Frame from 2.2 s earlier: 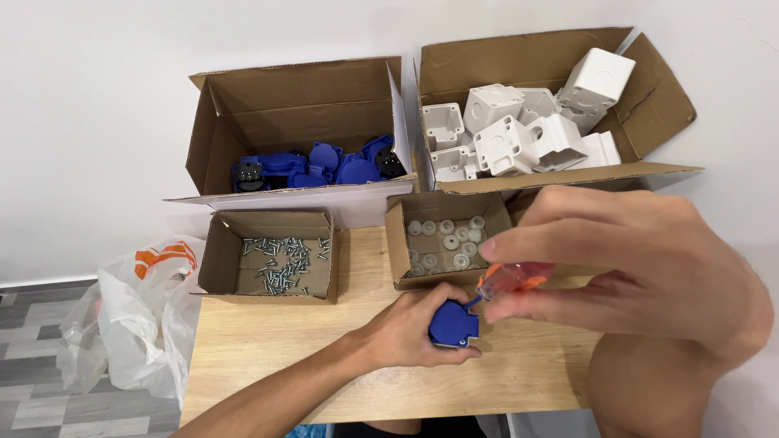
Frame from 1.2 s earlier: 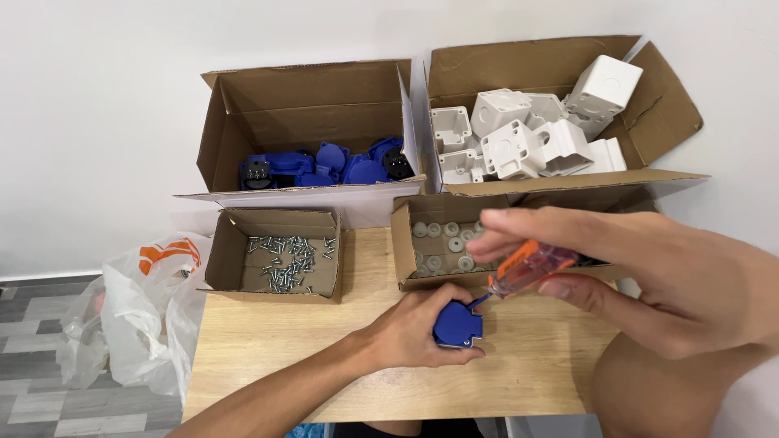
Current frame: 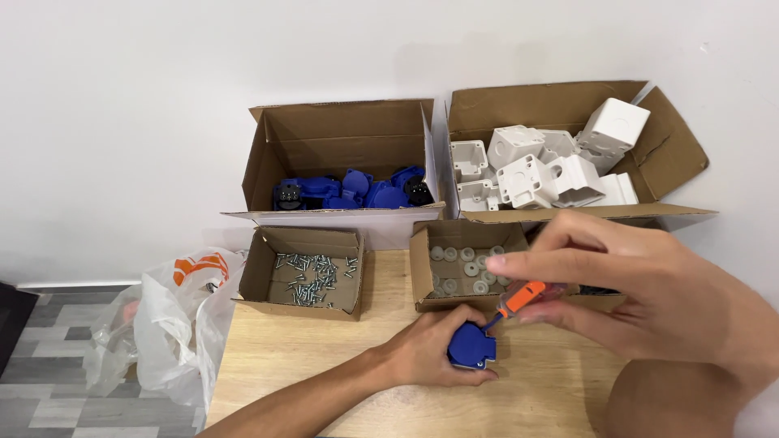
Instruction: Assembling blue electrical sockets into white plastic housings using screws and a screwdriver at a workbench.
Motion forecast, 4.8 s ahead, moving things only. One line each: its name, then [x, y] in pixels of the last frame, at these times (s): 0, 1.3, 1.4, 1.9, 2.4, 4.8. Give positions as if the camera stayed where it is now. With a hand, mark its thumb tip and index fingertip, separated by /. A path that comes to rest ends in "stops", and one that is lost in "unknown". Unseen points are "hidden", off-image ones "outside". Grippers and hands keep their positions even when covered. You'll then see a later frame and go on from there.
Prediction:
orange-handled screwdriver: [521, 299] [525, 233] [525, 230] [358, 250] [372, 241] hidden
blue socket in white housing: [471, 347] [472, 343] [471, 343] [470, 342] [468, 343] [453, 345]
left hand: [490, 380]/[483, 322] [484, 376]/[481, 321] [482, 376]/[480, 320] [480, 375]/[481, 316] [479, 379]/[478, 320] [400, 270]/[388, 261]

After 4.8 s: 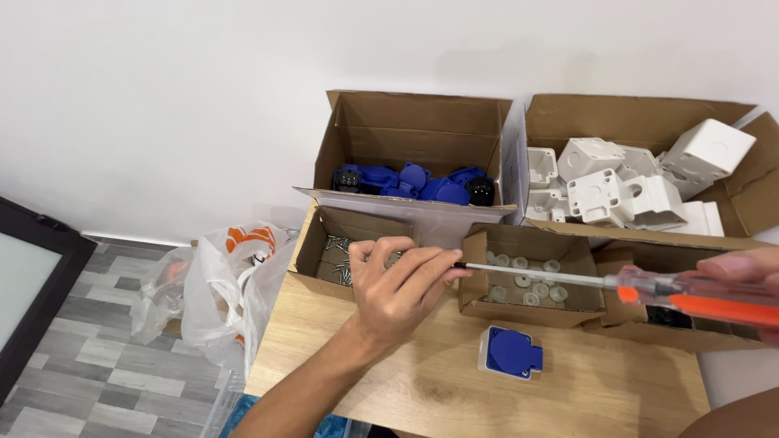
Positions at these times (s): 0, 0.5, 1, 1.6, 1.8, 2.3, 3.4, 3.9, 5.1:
orange-handled screwdriver: hidden hidden [686, 320] [586, 293] [560, 291] [550, 284] [526, 295] [536, 292] [533, 281]
small silver screw: hidden hidden [530, 330] [501, 327] [495, 327] stops
left hand: [468, 266]/[457, 255] [517, 349]/[496, 298] [521, 402]/[531, 319] [517, 395]/[531, 322] [510, 398]/[537, 320] [509, 395]/[539, 318] [502, 394]/[529, 324] [504, 395]/[526, 327] [505, 393]/[533, 324]

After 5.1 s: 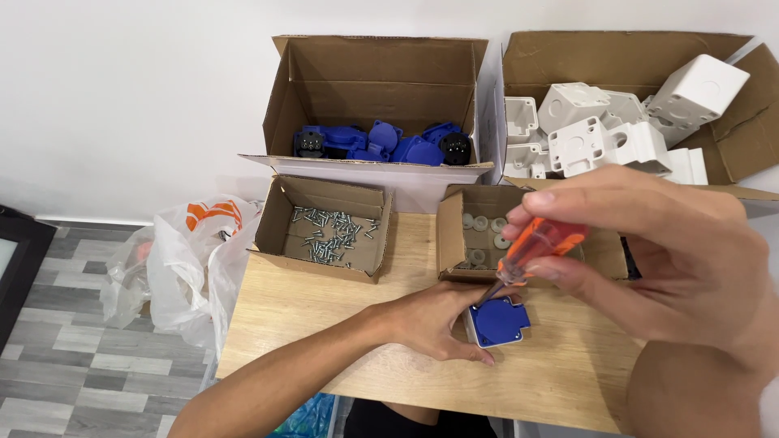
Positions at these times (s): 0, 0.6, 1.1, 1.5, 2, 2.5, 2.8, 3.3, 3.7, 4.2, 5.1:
orange-handled screwdriver: [526, 253] [523, 267] [514, 252] [525, 266] [523, 267] [522, 262] [531, 270] [534, 269] [526, 269] [530, 263] [532, 300]
right hand: [529, 269]/[535, 203] [552, 277]/[521, 221] [527, 273]/[509, 199] [520, 289]/[524, 216] [552, 280]/[516, 215] [524, 289]/[506, 218] [575, 272]/[532, 223] [509, 303]/[522, 225] [543, 286]/[523, 211] [540, 283]/[513, 201] [566, 308]/[514, 262]

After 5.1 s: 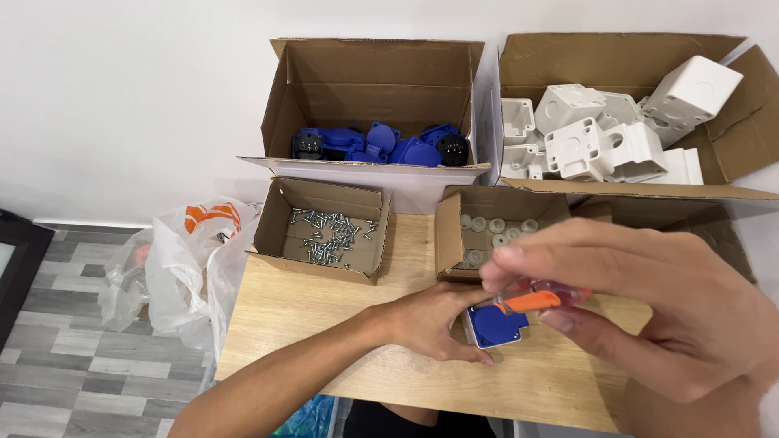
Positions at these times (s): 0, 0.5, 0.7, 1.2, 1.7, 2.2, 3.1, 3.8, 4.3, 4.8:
orange-handled screwdriver: [527, 298] [522, 280] [521, 288] [526, 274] [517, 272] [520, 267] [526, 272] [562, 259] [641, 231] hidden
blue socket in white housing: [495, 325] [494, 324] [495, 324] [495, 324] [494, 325] [495, 324] [497, 326] [508, 327] [519, 322] [515, 333]
left hand: [492, 365]/[516, 291] [493, 364]/[510, 305] [493, 364]/[510, 305] [494, 365]/[512, 299] [494, 364]/[505, 310] [493, 364]/[510, 302] [495, 367]/[513, 302] [496, 372]/[515, 301] [497, 365]/[519, 298] [495, 374]/[523, 310]
right hand: [561, 306]/[509, 261] [519, 298]/[503, 244] [547, 289]/[500, 255] [551, 284]/[502, 233] [509, 294]/[506, 238] [519, 290]/[513, 225] [516, 293]/[511, 238] [570, 276]/[567, 199] [665, 177]/[633, 215] unknown

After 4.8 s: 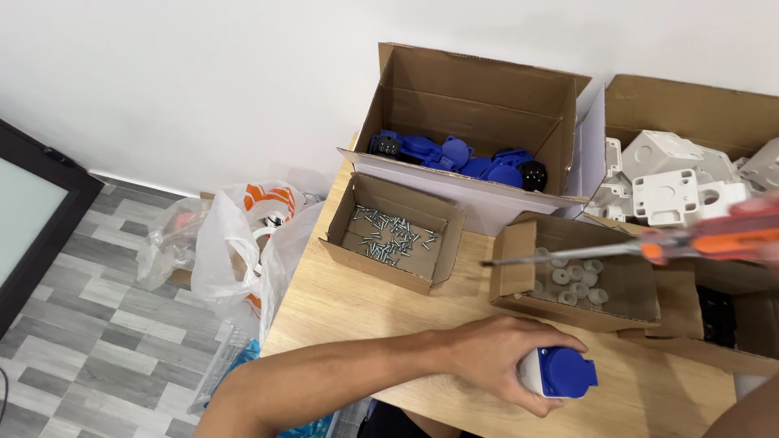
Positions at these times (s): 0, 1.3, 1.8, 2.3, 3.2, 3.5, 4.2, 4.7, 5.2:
orange-handled screwdriver: hidden [510, 244] [680, 227] [732, 280] outside outside outside outside outside
small silver screw: hidden [432, 255] [474, 251] [537, 322] [452, 355] [424, 369] [410, 375] [426, 408] hidden
left hand: [549, 412]/[583, 351] [555, 407]/[586, 348] [567, 399]/[586, 332] [542, 346]/[560, 314] [480, 379]/[511, 370] [440, 388]/[462, 374] [413, 382]/[428, 374] [436, 410]/[449, 402] outside

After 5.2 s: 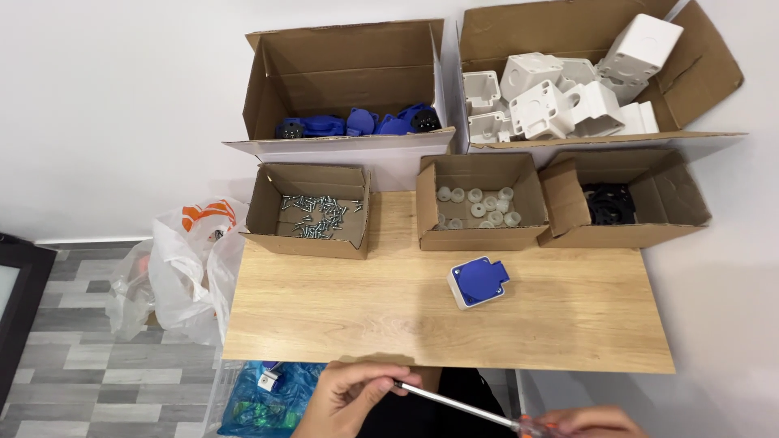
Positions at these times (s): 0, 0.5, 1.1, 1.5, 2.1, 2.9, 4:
orange-handled screwdriver: [505, 422] [493, 424] [366, 392] [413, 299] [445, 277] [467, 280] [472, 266]
small silver screw: hidden hidden [447, 415] [463, 314] hidden hidden hidden
left hand: [396, 381]/[414, 374] [463, 432]/[479, 392] [343, 384]/[385, 369] [430, 321]/[382, 290] [463, 297]/[439, 274] [514, 321]/[464, 269] [456, 251]/[497, 228]
right hand: outside/[564, 432] [506, 431]/[488, 400] [471, 325]/[480, 273] [462, 310]/[468, 267] [465, 307]/[470, 266] [469, 311]/[470, 265] [463, 308]/[470, 265]

